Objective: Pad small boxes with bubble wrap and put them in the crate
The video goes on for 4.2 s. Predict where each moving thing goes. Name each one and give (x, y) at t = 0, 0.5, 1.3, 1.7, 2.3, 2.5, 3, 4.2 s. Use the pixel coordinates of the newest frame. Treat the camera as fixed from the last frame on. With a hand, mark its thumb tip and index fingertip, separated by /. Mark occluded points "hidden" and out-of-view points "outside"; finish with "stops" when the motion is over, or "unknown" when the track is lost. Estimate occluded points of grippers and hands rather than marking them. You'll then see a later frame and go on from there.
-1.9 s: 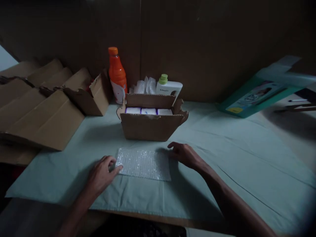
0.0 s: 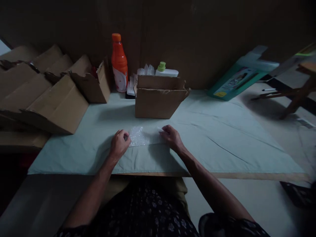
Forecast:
bubble wrap sheet: (146, 136) (146, 145) (155, 145) (155, 146) (151, 145) (149, 145) (156, 148) (161, 91)
left hand: (128, 138)/(128, 135) (121, 142)/(128, 141) (138, 148)/(141, 141) (138, 148)/(140, 140) (139, 156)/(143, 146) (132, 158)/(138, 148) (137, 145)/(137, 140) (142, 91)/(144, 94)
right hand: (161, 132)/(161, 129) (182, 151)/(171, 149) (173, 155)/(167, 148) (173, 155)/(167, 148) (167, 155)/(162, 145) (179, 159)/(171, 150) (177, 137)/(174, 139) (171, 88)/(176, 89)

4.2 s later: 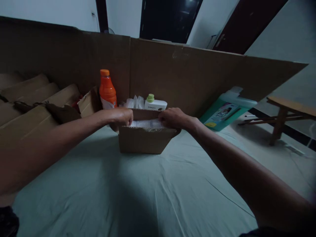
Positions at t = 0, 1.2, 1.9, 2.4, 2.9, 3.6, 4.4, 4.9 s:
open cardboard box with white and purple packs: (147, 135) (164, 151) (163, 162) (256, 157) (249, 147) (242, 137) stops
bubble wrap sheet: (147, 123) (162, 140) (170, 155) hidden hidden hidden hidden hidden
open cardboard box with red packets: (24, 128) (24, 128) (24, 128) (24, 128) (24, 128) (24, 128) (7, 141) (5, 194)
left hand: (125, 123)/(127, 126) (141, 160)/(138, 144) (148, 170)/(141, 158) (185, 176)/(187, 162) (184, 178)/(185, 170) (191, 184)/(188, 171) outside outside
right hand: (158, 120)/(163, 122) (181, 163)/(183, 158) (201, 196)/(208, 151) (265, 170)/outside unknown

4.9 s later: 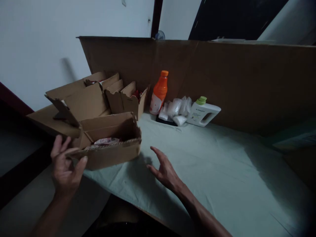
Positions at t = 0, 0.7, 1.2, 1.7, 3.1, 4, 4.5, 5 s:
open cardboard box with red packets: (108, 144) (155, 148) (203, 158) (195, 157) (186, 149) (188, 163) (193, 158) (190, 158)
bubble wrap strip: hidden hidden hidden hidden hidden hidden (190, 110) (219, 133)
left hand: (89, 157)/(78, 145) (139, 157)/(134, 144) (171, 163)/(171, 149) (159, 156)/(158, 149) (160, 158)/(158, 150) unknown
right hand: (148, 166)/(150, 147) (175, 170)/(176, 156) (219, 182)/(217, 179) (209, 131)/(203, 127) (214, 185)/(213, 168) (227, 176)/(220, 175) (198, 108)/(195, 99) (243, 143)/(240, 143)

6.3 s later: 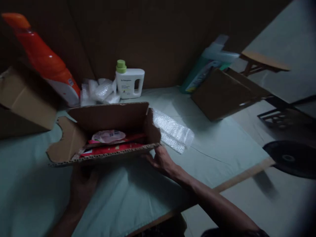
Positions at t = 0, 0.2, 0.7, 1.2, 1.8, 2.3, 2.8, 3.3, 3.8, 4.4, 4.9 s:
open cardboard box with red packets: (109, 138) (109, 130) (110, 118) (109, 120) (112, 122) stops
bubble wrap strip: (172, 143) (172, 143) (172, 143) (172, 143) (172, 143) (172, 143) (168, 138) (155, 151) (152, 155) (158, 159) (158, 152)
bubble wrap strip: (173, 128) (173, 128) (171, 127) (173, 136) (174, 134) (172, 219) (156, 211) (159, 223) (155, 226) (166, 195) (163, 181)
left hand: (98, 164)/(91, 156) (97, 151)/(90, 142) (101, 144)/(80, 130) (99, 140)/(94, 131) (103, 182)/(102, 165) (160, 208)/(155, 179) (149, 220)/(146, 200) (155, 228)/(154, 210) (154, 236)/(153, 217) (148, 194)/(147, 176) (149, 188)/(156, 175)

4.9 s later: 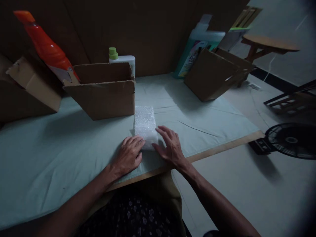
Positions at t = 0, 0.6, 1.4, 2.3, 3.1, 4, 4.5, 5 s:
open cardboard box with red packets: (105, 93) (105, 93) (105, 93) (105, 93) (105, 93) (92, 127) (81, 128) hidden
bubble wrap strip: (145, 118) (145, 128) (144, 134) (135, 156) (131, 147) (111, 106) hidden hidden
bubble wrap strip: (148, 138) (143, 148) (143, 150) (128, 152) (127, 145) (85, 105) hidden hidden
left hand: (139, 151)/(146, 142) (139, 149)/(144, 143) (139, 151)/(143, 144) (133, 155)/(133, 147) (123, 143)/(119, 136) (72, 154)/(82, 149) (72, 156)/(83, 149) unknown
right hand: (154, 143)/(153, 129) (149, 148)/(145, 142) (152, 152)/(147, 146) (141, 155)/(142, 146) (139, 151)/(140, 142) (121, 106)/(116, 99) (119, 121)/(119, 125) (144, 138)/(142, 119)

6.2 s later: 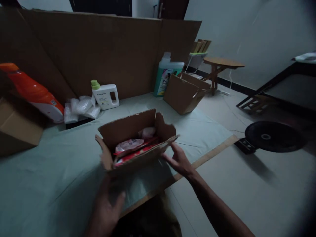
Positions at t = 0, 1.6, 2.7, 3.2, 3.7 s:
open cardboard box with red packets: (136, 145) (240, 131) (217, 115) (217, 115) hidden
left hand: (123, 192)/(119, 175) (202, 132)/(194, 115) (186, 162)/(184, 150) (91, 154)/(95, 149) (89, 153)/(92, 149)
right hand: (160, 151)/(160, 138) (236, 154)/(255, 141) unknown

